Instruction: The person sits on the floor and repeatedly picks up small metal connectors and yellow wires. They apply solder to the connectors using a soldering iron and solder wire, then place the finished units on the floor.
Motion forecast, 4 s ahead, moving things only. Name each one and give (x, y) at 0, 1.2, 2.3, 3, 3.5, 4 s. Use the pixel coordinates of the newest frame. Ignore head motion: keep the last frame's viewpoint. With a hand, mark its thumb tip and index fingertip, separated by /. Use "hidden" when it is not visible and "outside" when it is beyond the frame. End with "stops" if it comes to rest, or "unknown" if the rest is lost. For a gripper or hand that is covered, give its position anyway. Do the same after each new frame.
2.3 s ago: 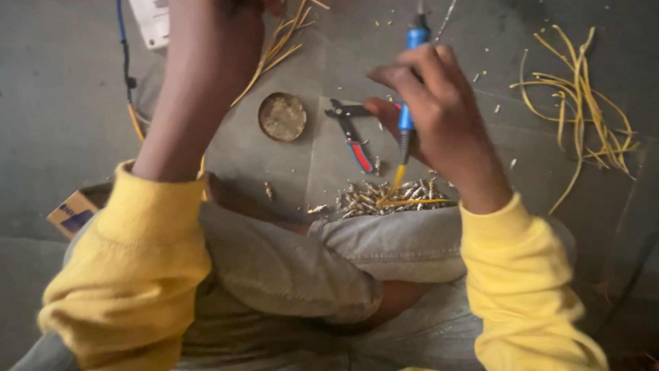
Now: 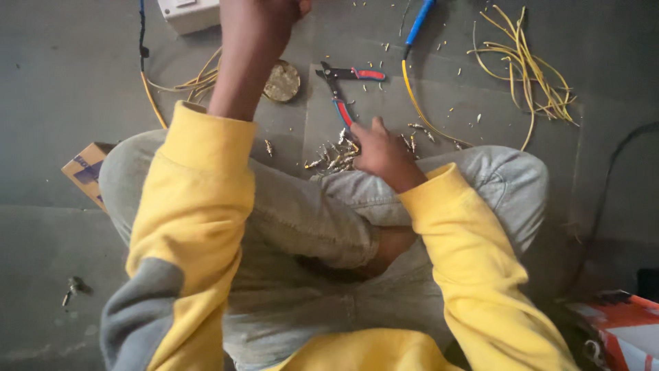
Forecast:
red and blue wire cutter: (342, 87) (356, 32) (423, 101) (471, 103) (511, 104) (511, 104)
left hand: (290, 2)/(289, 8) (348, 16)/(350, 11) (295, 13)/(296, 1) unknown
right hand: (360, 159)/(356, 129) (397, 51)/(416, 22) (419, 83)/(427, 87) (473, 32)/(483, 16) (352, 42)/(330, 26) (343, 40)/(343, 24)

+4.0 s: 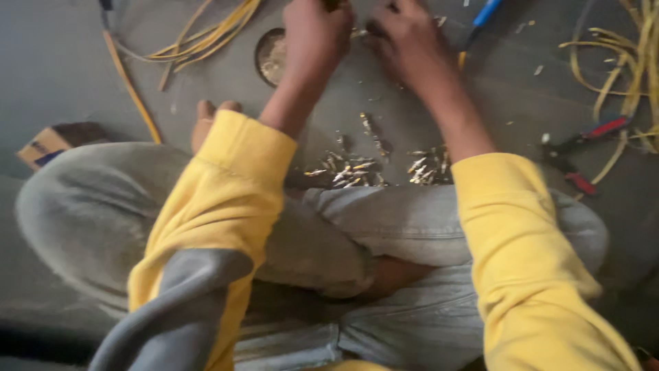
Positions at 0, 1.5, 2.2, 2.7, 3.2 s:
yellow wire piece: hidden (320, 100) hidden hidden (328, 119)
left hand: (337, 6)/(338, 8) (343, 12)/(349, 25) unknown
right hand: (366, 37)/(370, 16) (394, 33)/(399, 17) unknown

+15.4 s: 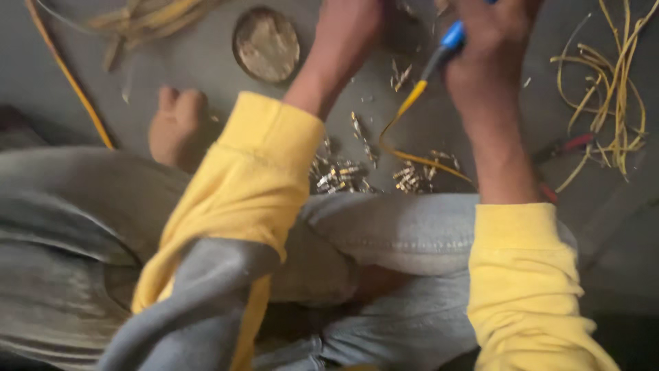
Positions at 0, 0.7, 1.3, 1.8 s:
blue soldering iron: (456, 33) (453, 7) (454, 10) (446, 14)
left hand: (382, 2)/outside (396, 5)/outside outside (409, 15)/outside
right hand: (454, 25)/(453, 4) (419, 28)/(423, 19) (421, 29)/(426, 18) (419, 29)/(421, 16)

